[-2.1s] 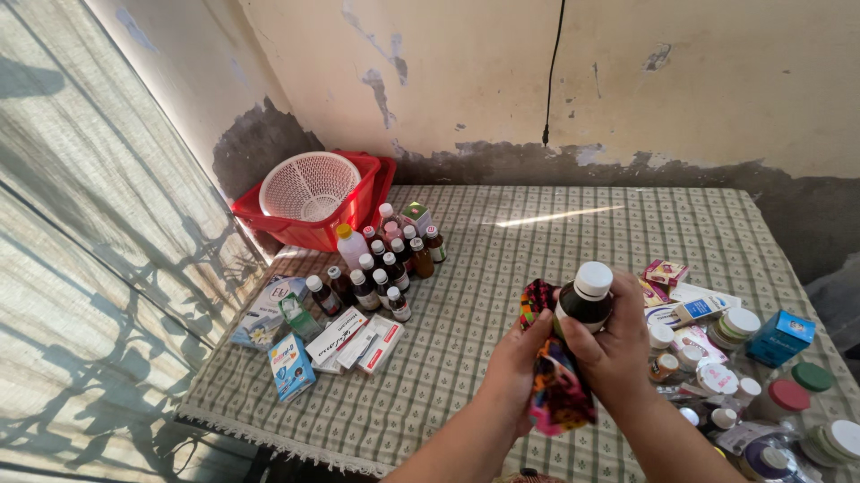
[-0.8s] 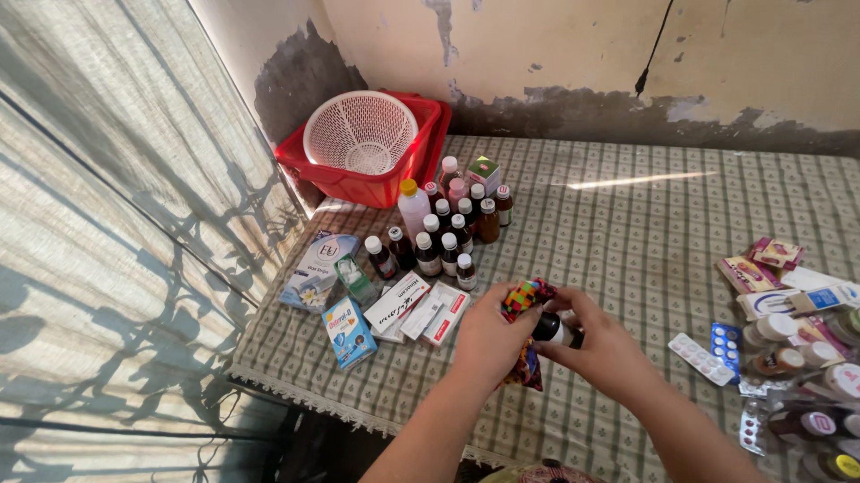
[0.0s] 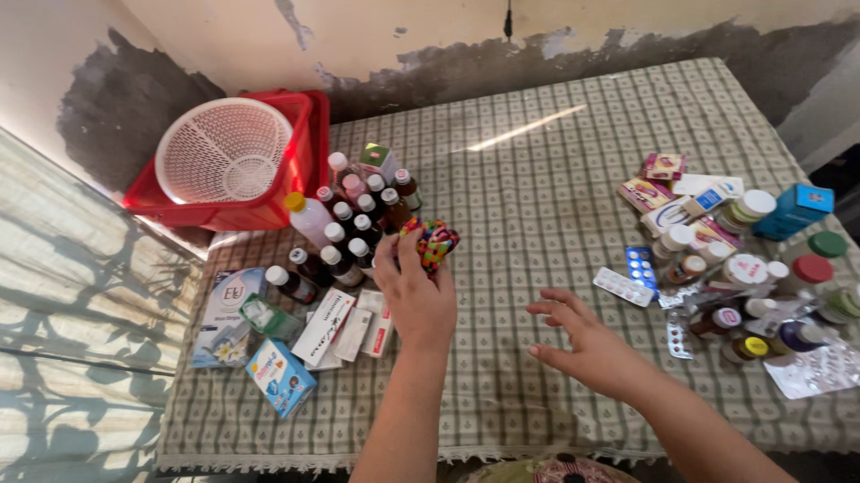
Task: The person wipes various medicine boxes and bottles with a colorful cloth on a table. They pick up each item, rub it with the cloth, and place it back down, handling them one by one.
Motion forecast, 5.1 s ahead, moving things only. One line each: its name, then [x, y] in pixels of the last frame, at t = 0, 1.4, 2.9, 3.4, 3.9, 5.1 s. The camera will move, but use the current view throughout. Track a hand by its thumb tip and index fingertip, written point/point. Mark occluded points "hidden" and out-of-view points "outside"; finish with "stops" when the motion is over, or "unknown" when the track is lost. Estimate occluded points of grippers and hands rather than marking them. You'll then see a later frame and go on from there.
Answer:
colorful patterned cloth: [433, 246] [752, 225] [854, 233] [807, 230] [848, 277] [599, 292]
tall blue medicine box: [793, 212] outside [802, 245] [765, 276] [792, 211] [610, 281]
left hand: [442, 263]/[416, 232] [761, 250]/[737, 209] [843, 266]/[841, 225] [794, 258]/[797, 223] [835, 311]/[843, 278] [588, 306]/[593, 293]
right hand: [532, 353]/[527, 310] outside [810, 197]/[755, 188] [786, 212]/[741, 193] [841, 155]/[766, 180] [593, 311]/[579, 244]

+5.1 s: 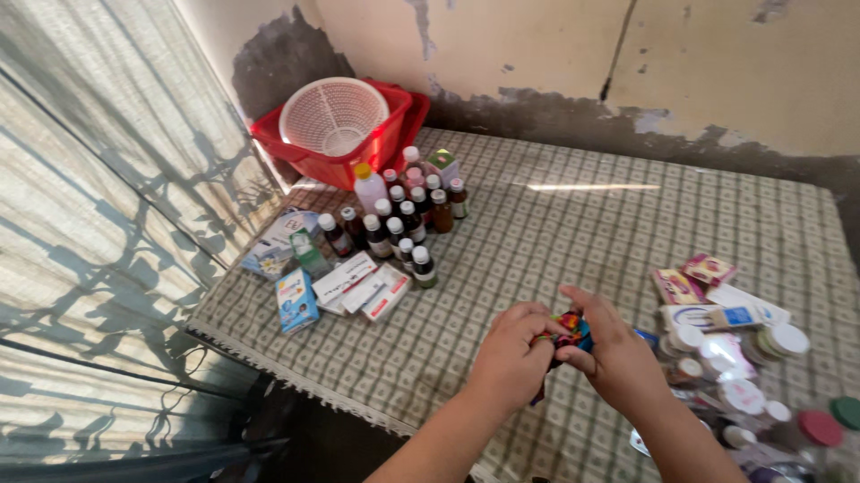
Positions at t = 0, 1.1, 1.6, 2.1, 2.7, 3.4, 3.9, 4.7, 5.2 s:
colorful patterned cloth: [564, 335] [399, 321] [470, 321] [639, 372] [761, 414] [821, 407] [704, 352] [545, 351] [456, 310]
tall blue medicine box: [582, 333] [429, 237] stops
white jar with green lid: [843, 415] [843, 415] [843, 415] [843, 415] outside [806, 346] [723, 335] [576, 316] [493, 289]
left hand: [548, 342]/[560, 335] [389, 323]/[399, 317] [455, 317]/[463, 301] [643, 388]/[633, 342] [753, 436]/[742, 383] [801, 443]/[821, 396] [684, 372]/[681, 330] [532, 307]/[557, 304] [443, 283]/[449, 275]
right hand: [554, 351]/[571, 292] [436, 252]/[442, 237] [486, 288]/[481, 283] [658, 372]/[644, 336] [837, 419]/[840, 380] [815, 351]/[769, 325] [756, 336]/[719, 305] [574, 302]/[587, 281] [473, 296]/[505, 267]

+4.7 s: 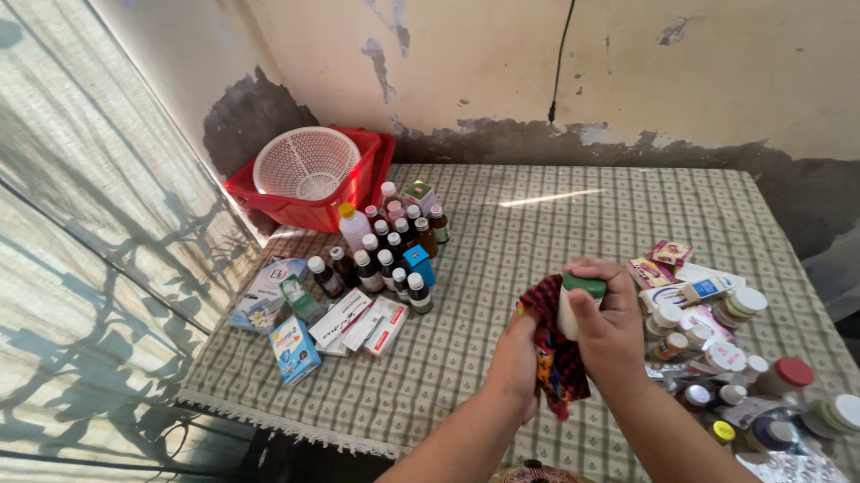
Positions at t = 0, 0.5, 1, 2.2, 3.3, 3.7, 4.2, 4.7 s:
colorful patterned cloth: [554, 346] [463, 325] [439, 298] [402, 299] [494, 309] [596, 330] [735, 384] [741, 339]
white jar with green lid: [580, 303] [494, 297] [462, 320] [437, 288] stops
white-lidded jar with green label: [836, 416] [836, 416] [836, 416] [836, 416] [836, 416] [836, 416] [824, 399] [849, 340]
left hand: [534, 308]/[554, 302] [448, 302]/[450, 295] [445, 301]/[436, 289] [404, 290]/[397, 286] [483, 321]/[453, 290] [597, 338]/[580, 307] [732, 399]/[691, 353] [743, 356]/[702, 313]
right hand: [574, 292]/[580, 273] [479, 308]/[503, 276] [456, 338]/[468, 304] [447, 307]/[449, 275] [513, 317]/[505, 311] [602, 363]/[597, 330] [803, 419]/[812, 370] [839, 350]/[835, 307]

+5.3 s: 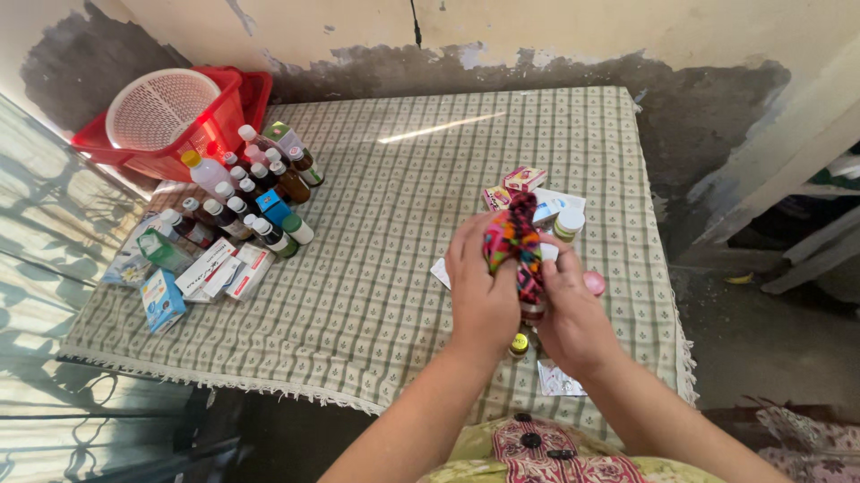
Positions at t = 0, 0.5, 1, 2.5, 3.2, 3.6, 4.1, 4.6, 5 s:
colorful patterned cloth: [516, 248] [522, 269] [531, 316] [285, 262] [278, 252] [363, 277] [417, 287] [441, 197] [403, 225]
white-lidded jar with green label: [544, 258] [552, 248] [571, 267] hidden [253, 262] [264, 266] stops
white jar with red lid: [593, 284] [593, 284] [593, 284] [593, 284] [593, 284] [593, 284] [601, 272] [560, 249] [519, 225]
left hand: [509, 264]/[498, 220] [516, 284]/[507, 245] [509, 285]/[534, 277] [298, 282]/[268, 254] [287, 272]/[263, 240] [360, 299]/[353, 262] [419, 293]/[414, 269] [449, 248]/[448, 197] [410, 269]/[411, 227]
right hand: [558, 259]/[538, 233] [556, 254]/[546, 223] [546, 294]/[580, 239] [297, 315]/[304, 258] [324, 318]/[332, 282] [468, 285]/[477, 256] [592, 285]/[623, 260] [487, 212]/[464, 193] [476, 210]/[447, 196]

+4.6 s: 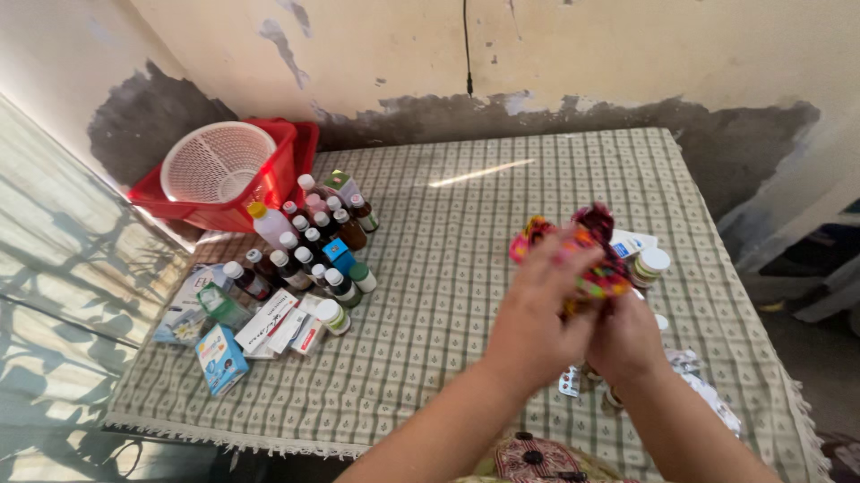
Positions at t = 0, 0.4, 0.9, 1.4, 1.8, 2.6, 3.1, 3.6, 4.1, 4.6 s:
colorful patterned cloth: [580, 255] [550, 287] [555, 304] [584, 290] [548, 288] [391, 309] [358, 330] [350, 363] [373, 377] [481, 390]
white jar with red lid: [668, 298] [638, 277] [587, 244] [611, 248] [584, 276] [416, 291] [377, 329] [357, 312] [348, 308] [348, 308]
left hand: [592, 309]/[594, 256] [557, 333]/[566, 291] [558, 339]/[566, 299] [592, 316]/[583, 280] [559, 300]/[548, 277] [398, 302]/[385, 285] [370, 344]/[360, 319] [354, 373]/[341, 358] [379, 389]/[365, 368] [488, 405]/[470, 383]
right hand: [608, 265]/[574, 244] [596, 264]/[558, 248] [595, 244]/[585, 233] [636, 243]/[611, 222] [583, 268]/[566, 254] [412, 303]/[425, 256] [378, 354]/[373, 294] [354, 328]/[361, 297] [377, 341]/[385, 294] [486, 341]/[488, 313]

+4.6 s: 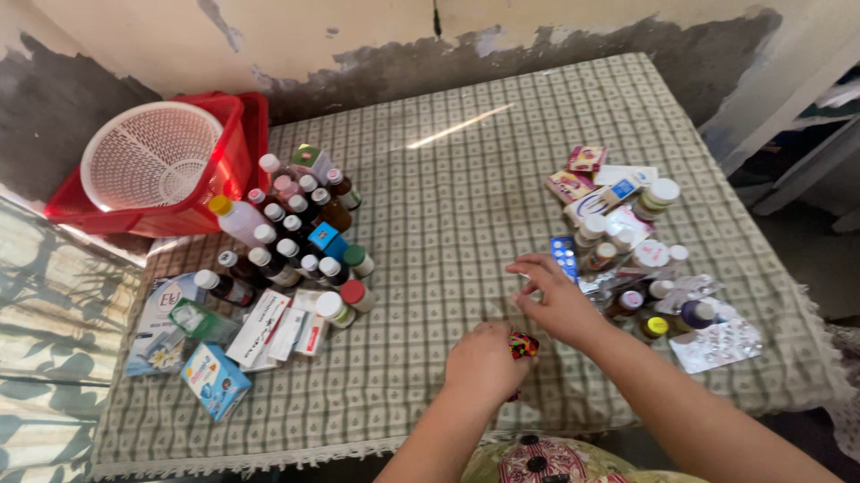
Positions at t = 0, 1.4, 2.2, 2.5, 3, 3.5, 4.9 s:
colorful patterned cloth: [521, 349] [736, 169] [654, 243] [604, 281] [466, 268] [381, 303] [527, 298]
white-lidded jar with green label: [656, 199] hidden [710, 207] [653, 241] [507, 291] [422, 290] [374, 267]
left hand: [533, 362]/[508, 345] [757, 193]/[731, 149] [647, 233]/[645, 213] [582, 252]/[597, 235] [478, 270]/[451, 256] [389, 320]/[370, 298] [527, 299]/[515, 280]
right hand: [515, 299]/[511, 270] [704, 181]/[661, 181] [740, 201]/[695, 175] [647, 272]/[655, 203] [506, 323]/[502, 254] [421, 319]/[408, 274] [534, 261]/[526, 244]

